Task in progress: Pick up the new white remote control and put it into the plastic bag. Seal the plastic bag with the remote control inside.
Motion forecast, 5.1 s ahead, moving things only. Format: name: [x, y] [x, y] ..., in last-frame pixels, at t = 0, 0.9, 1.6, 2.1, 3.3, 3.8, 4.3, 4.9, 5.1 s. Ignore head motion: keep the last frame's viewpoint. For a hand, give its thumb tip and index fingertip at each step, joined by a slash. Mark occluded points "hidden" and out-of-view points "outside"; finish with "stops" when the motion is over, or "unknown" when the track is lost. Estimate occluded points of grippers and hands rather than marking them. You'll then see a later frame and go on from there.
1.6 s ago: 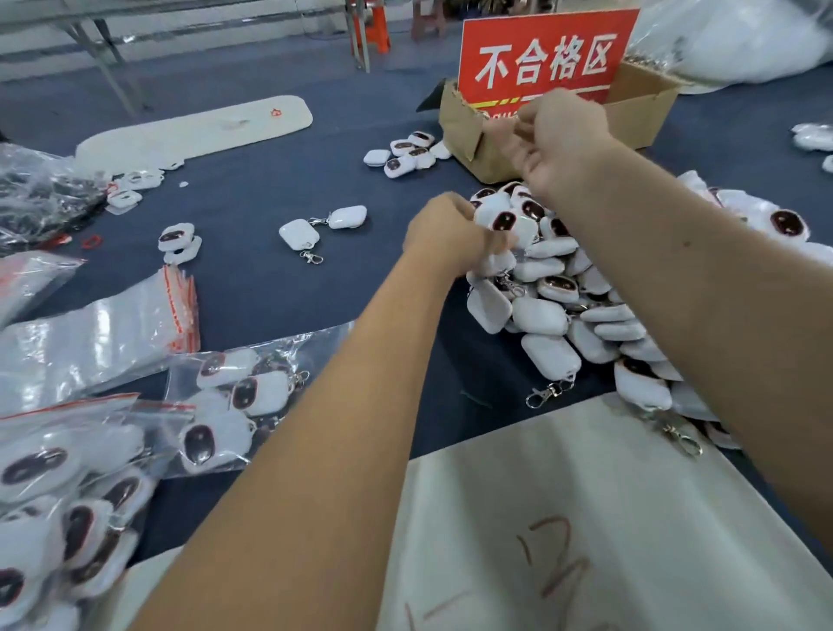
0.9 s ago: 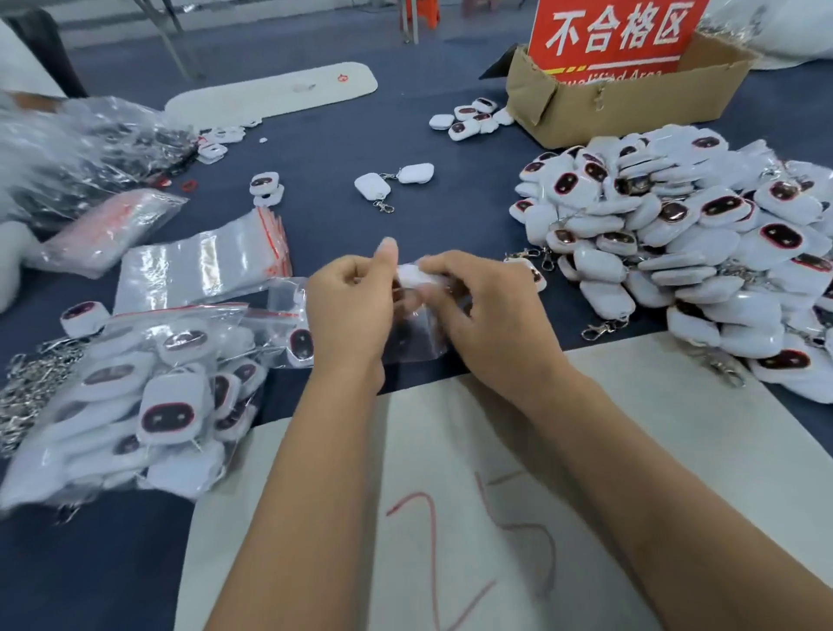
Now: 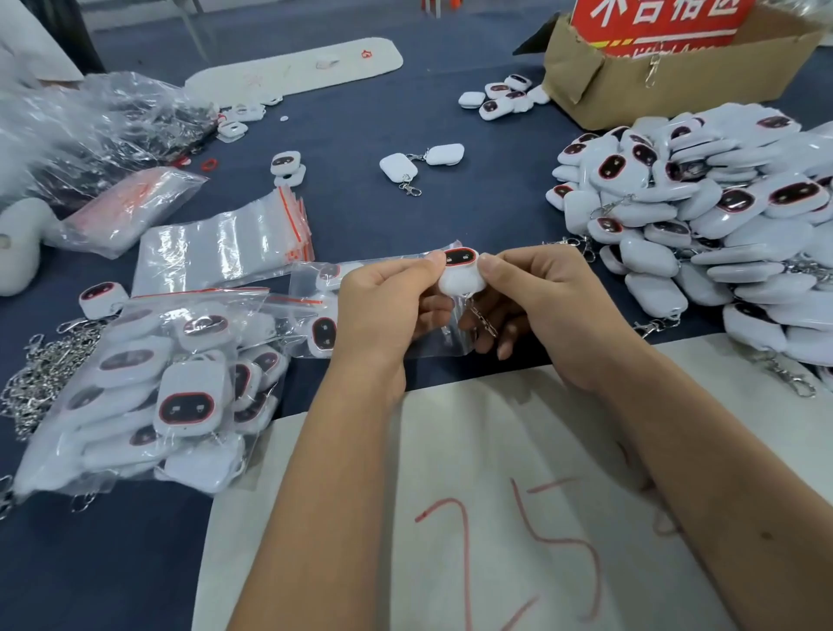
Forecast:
clear zip bag of remotes: [319, 302] [319, 302] [319, 302] [319, 302] [319, 302] [342, 302] [353, 305] [336, 305] [330, 304]
white keychain remote: [459, 271] [468, 259] [467, 282] [473, 279] [470, 268] [505, 239] [514, 237] [482, 262] [475, 289]
left hand: [433, 260]/[449, 270] [460, 278]/[460, 252] [448, 269]/[462, 276] [457, 262]/[467, 267] [454, 259]/[459, 258] [470, 276]/[438, 288] [441, 292]/[444, 303] [444, 299]/[453, 300] [433, 292]/[432, 275]
right hand: [485, 259]/[468, 301] [473, 276]/[462, 250] [484, 266]/[459, 272] [486, 260]/[466, 273] [474, 278]/[459, 262] [509, 236]/[498, 234] [520, 231]/[526, 222] [501, 249]/[487, 242] [487, 270]/[471, 267]

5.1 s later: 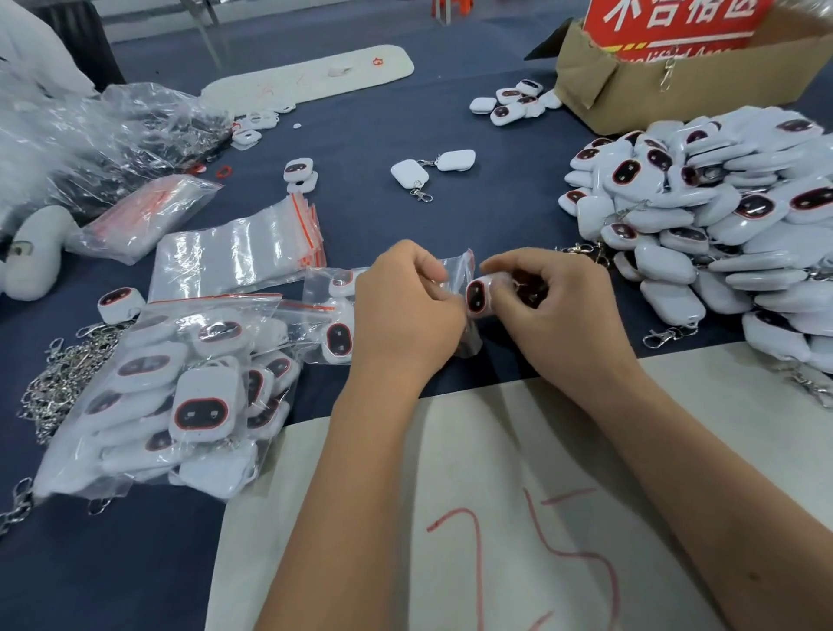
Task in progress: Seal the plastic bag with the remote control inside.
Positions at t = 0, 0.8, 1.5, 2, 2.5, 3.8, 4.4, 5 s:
clear zip bag of remotes: [341, 310] [348, 315] [441, 246] [380, 310] [369, 313] [328, 306] stops
white keychain remote: hidden hidden hidden hidden [524, 260] [485, 270] [479, 273] [469, 265]
left hand: [444, 298]/[443, 282] [465, 287]/[466, 275] [422, 254]/[419, 251] [501, 312]/[513, 305] [481, 314]/[493, 305] [471, 278]/[486, 285] [476, 275]/[467, 281] [470, 281]/[457, 271]
right hand: [499, 276]/[483, 274] [499, 271]/[470, 253] [528, 265]/[485, 243] [555, 292]/[534, 244] [535, 263]/[522, 255] [506, 252]/[487, 246] [506, 258]/[485, 239] [500, 265]/[479, 247]

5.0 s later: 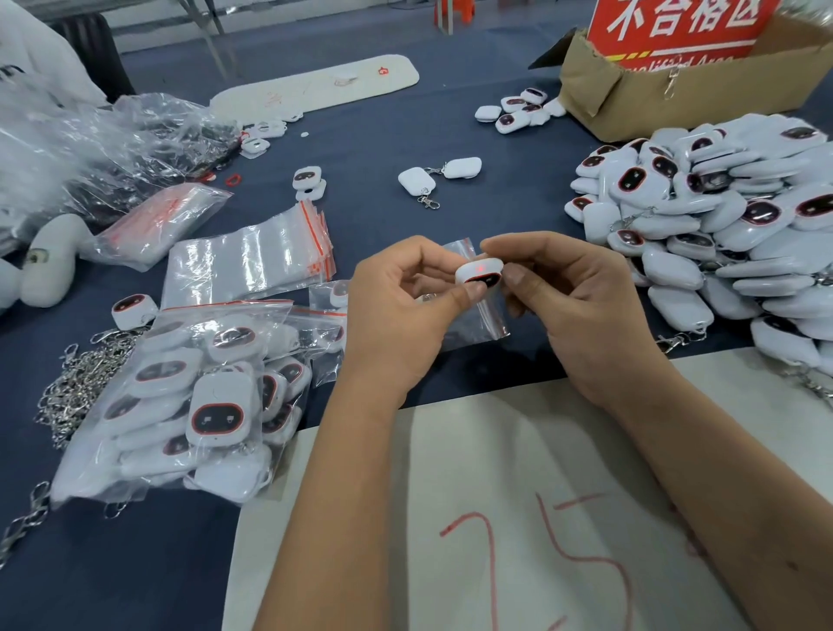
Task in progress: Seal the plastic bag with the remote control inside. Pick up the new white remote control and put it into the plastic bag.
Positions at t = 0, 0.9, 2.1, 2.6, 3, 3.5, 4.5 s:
clear zip bag of remotes: [336, 312] [336, 312] [336, 312] [371, 316] [365, 312] [346, 312] [359, 328]
white keychain remote: [479, 272] [488, 278] [483, 266] [548, 239] [525, 249] [498, 275] hidden
left hand: [479, 287]/[466, 278] [489, 293]/[478, 276] [489, 284]/[478, 265] [502, 279]/[457, 280] [459, 298]/[459, 300] [456, 292]/[455, 280] [478, 273]/[483, 273]
right hand: [509, 271]/[489, 253] [503, 269]/[486, 271] [497, 263]/[486, 266] [563, 228]/[556, 239] [541, 242]/[540, 241] [519, 259]/[504, 252] [490, 293]/[457, 294]

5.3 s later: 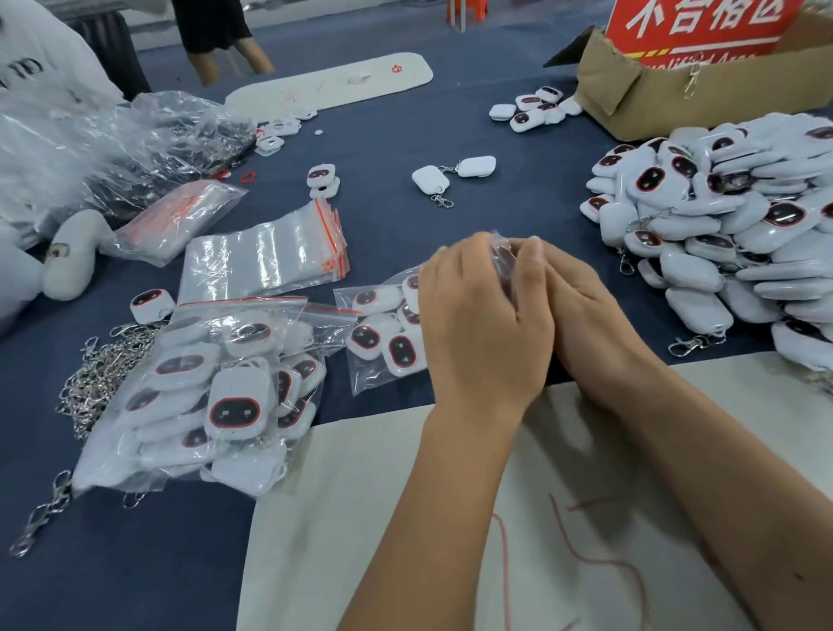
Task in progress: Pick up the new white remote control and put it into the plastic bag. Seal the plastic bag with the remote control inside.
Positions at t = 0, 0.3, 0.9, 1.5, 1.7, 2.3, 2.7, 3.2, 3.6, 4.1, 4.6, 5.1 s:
clear zip bag of remotes: [388, 328] [354, 310] stops
white keychain remote: [644, 243] [644, 243] [611, 248] [585, 252] [555, 274] [487, 268] [503, 276] [502, 279] [509, 272] [500, 288] stops
left hand: [525, 239]/[498, 251] [581, 253]/[543, 226] [586, 285]/[566, 283] [541, 279]/[529, 303] [532, 268]/[528, 293] [486, 255]/[476, 249] [491, 274]/[494, 256] [490, 284]/[480, 265] [497, 290]/[496, 271] [489, 285]/[489, 281] [490, 281]/[492, 280] [492, 274]/[492, 279]
right hand: [513, 245]/[483, 280] [537, 224]/[502, 265] [581, 271]/[598, 230] [567, 291]/[563, 244] [549, 289]/[545, 253] [491, 291]/[485, 276] [509, 266]/[503, 266] [508, 280]/[499, 261] [511, 285]/[510, 263] [511, 281]/[499, 270] stops

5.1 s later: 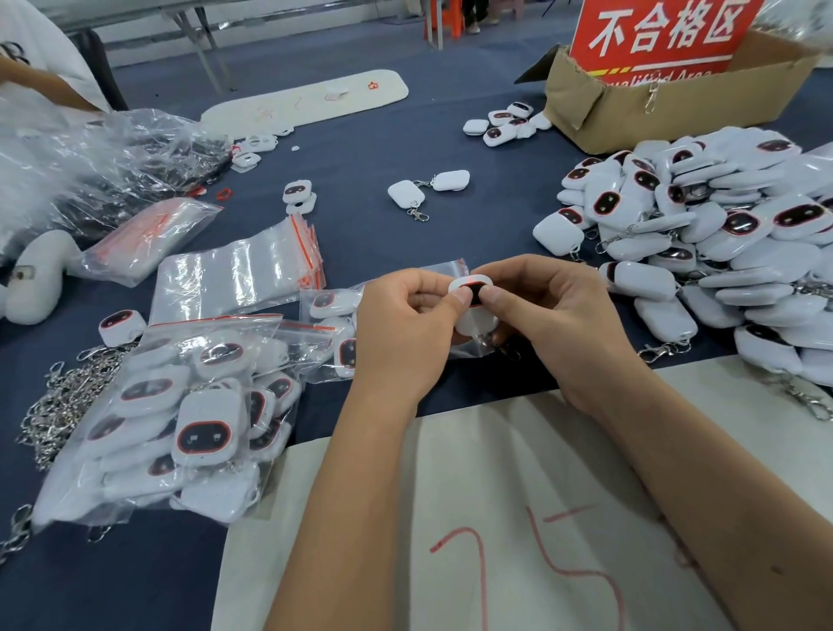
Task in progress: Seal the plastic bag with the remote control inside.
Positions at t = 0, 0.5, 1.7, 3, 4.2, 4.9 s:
white keychain remote: [472, 302] [477, 298] [638, 58] hidden hidden hidden
white keychain remote: [560, 230] [560, 230] [560, 230] [476, 293] [487, 312] [485, 302]
left hand: [465, 287]/[465, 291] [463, 286]/[469, 286] [597, 98]/[606, 96] [468, 295]/[472, 292] [451, 296]/[475, 311] [456, 284]/[477, 288]
right hand: [486, 291]/[473, 284] [490, 286]/[475, 277] [633, 64]/[635, 61] [491, 298]/[472, 282] [500, 292]/[486, 302] [506, 285]/[481, 281]

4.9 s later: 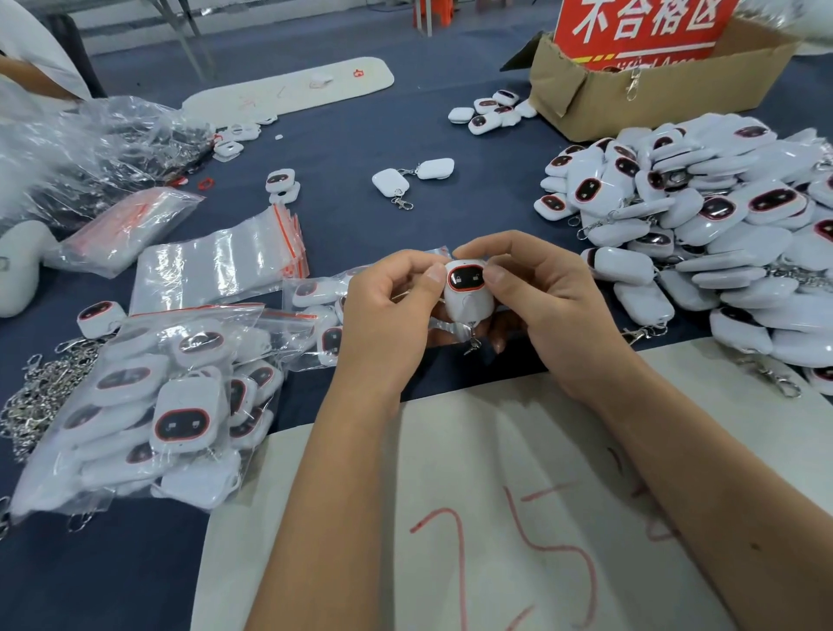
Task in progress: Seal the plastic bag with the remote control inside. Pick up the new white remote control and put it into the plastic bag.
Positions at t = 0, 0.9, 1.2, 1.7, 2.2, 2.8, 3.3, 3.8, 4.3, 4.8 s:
white keychain remote: [467, 289] [573, 114] [629, 46] hidden hidden hidden hidden hidden hidden hidden
white remote without clasp: [553, 207] [553, 207] [553, 207] [529, 232] [464, 294] [468, 272] [473, 218] stops
white keychain remote: [620, 264] [620, 264] [620, 264] [620, 264] [620, 264] [620, 264] [575, 255] [528, 246] [478, 276] [479, 286]
left hand: [436, 270]/[457, 274] [539, 122]/[557, 121] [540, 157]/[536, 155] [526, 224]/[508, 232] [445, 282]/[437, 262] [443, 277]/[447, 259] [466, 257]/[430, 222] [469, 276]/[468, 261] [452, 273]/[462, 259] [454, 275]/[473, 272]
right hand: [486, 271]/[461, 267] [571, 124]/[569, 125] [632, 43]/[633, 37] [576, 162]/[579, 135] [490, 299]/[469, 273] [492, 282]/[472, 265] [550, 266]/[532, 221] [532, 257]/[530, 229] [486, 290]/[481, 255] [494, 283]/[481, 267]

